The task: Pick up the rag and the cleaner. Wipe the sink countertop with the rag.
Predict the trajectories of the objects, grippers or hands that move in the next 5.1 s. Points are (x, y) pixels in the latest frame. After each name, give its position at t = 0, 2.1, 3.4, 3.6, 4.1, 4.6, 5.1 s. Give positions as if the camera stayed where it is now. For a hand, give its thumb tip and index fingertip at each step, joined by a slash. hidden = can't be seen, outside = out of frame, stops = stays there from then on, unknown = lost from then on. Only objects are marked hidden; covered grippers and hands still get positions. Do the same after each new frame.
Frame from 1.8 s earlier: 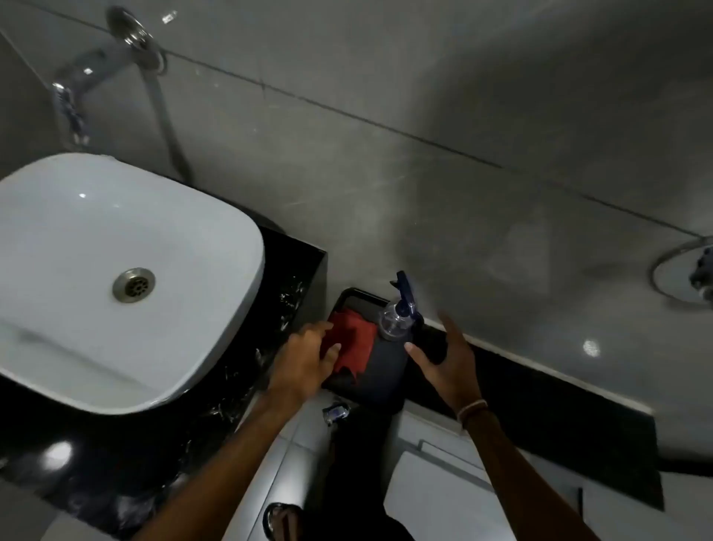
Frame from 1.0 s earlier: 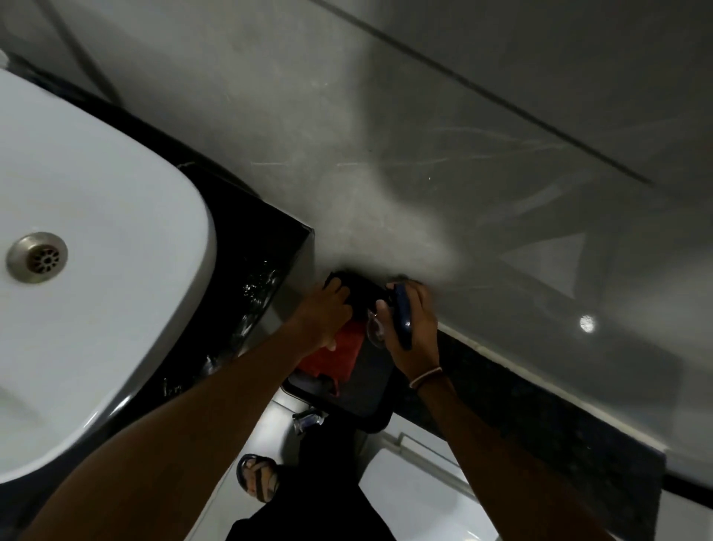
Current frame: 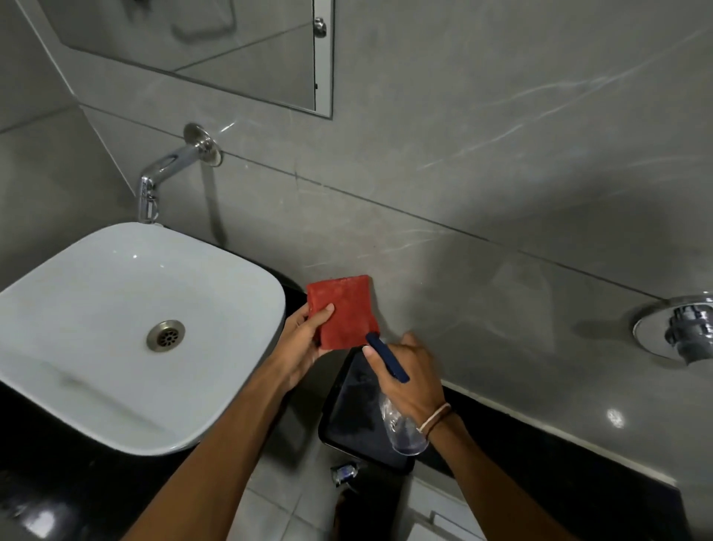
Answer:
red rag: (342, 312) (338, 321) (214, 475) (281, 385) (262, 407) outside (169, 530)
clear spray bottle with blue trigger: (399, 408) (410, 368) stops
left hand: (335, 305)/(338, 295) (119, 377)/(119, 364) (110, 389)/(111, 359) (107, 388)/(106, 357) (110, 384)/(102, 353) outside (216, 521)/(192, 486)
right hand: (370, 342)/(386, 371) (341, 302)/(334, 301) (208, 480)/(215, 445) (280, 377)/(290, 353) (259, 401)/(271, 376) (159, 505)/(162, 478) (156, 379)/(171, 364)

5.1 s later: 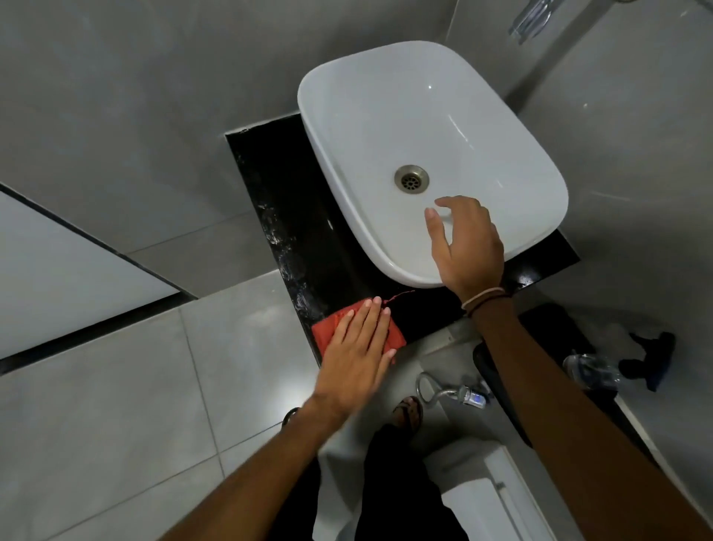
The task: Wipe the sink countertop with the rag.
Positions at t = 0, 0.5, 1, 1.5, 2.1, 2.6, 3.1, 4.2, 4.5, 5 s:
red rag: (356, 330) (339, 333) (283, 225) (252, 142) (353, 310) (257, 140) (274, 225) (314, 263) (255, 177) (261, 136)
left hand: (392, 352)/(382, 313) (366, 341)/(340, 312) (303, 232)/(286, 206) (266, 152)/(260, 131) (367, 339)/(376, 307) (259, 157)/(259, 137) (276, 241)/(283, 217) (337, 274)/(322, 244) (269, 187)/(257, 161) (275, 146)/(269, 124)
right hand: (432, 211)/(439, 206) (386, 237)/(396, 214) (345, 221)/(355, 186) (334, 214)/(345, 177) (389, 230)/(394, 202) (414, 241)/(424, 212) (411, 239)/(423, 206) (407, 246)/(426, 214) (392, 242)/(411, 213) (393, 242)/(412, 217)

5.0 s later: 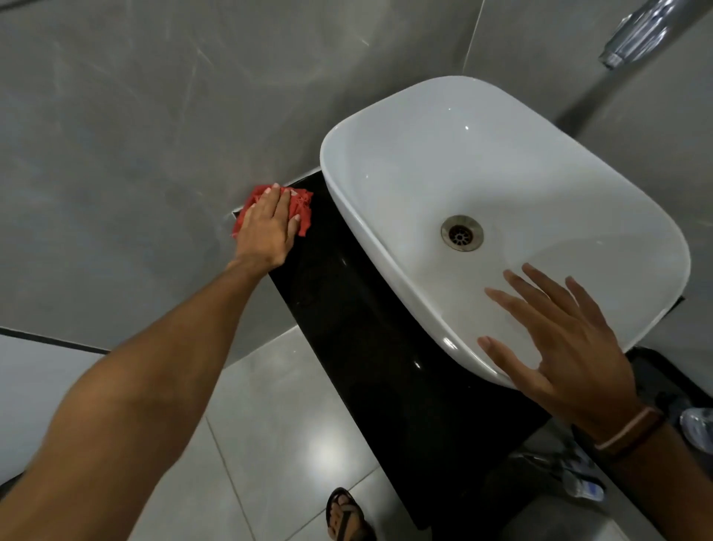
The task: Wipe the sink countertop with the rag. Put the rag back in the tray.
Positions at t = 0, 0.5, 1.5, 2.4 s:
red rag: (275, 210) (256, 212) (574, 539) (660, 440)
left hand: (294, 218)/(282, 193) (267, 215)/(232, 208) outside/(540, 463) (634, 438)/(639, 416)
right hand: (486, 340)/(491, 294) (483, 339)/(488, 292) (672, 444)/(619, 432) (669, 452)/(674, 444)

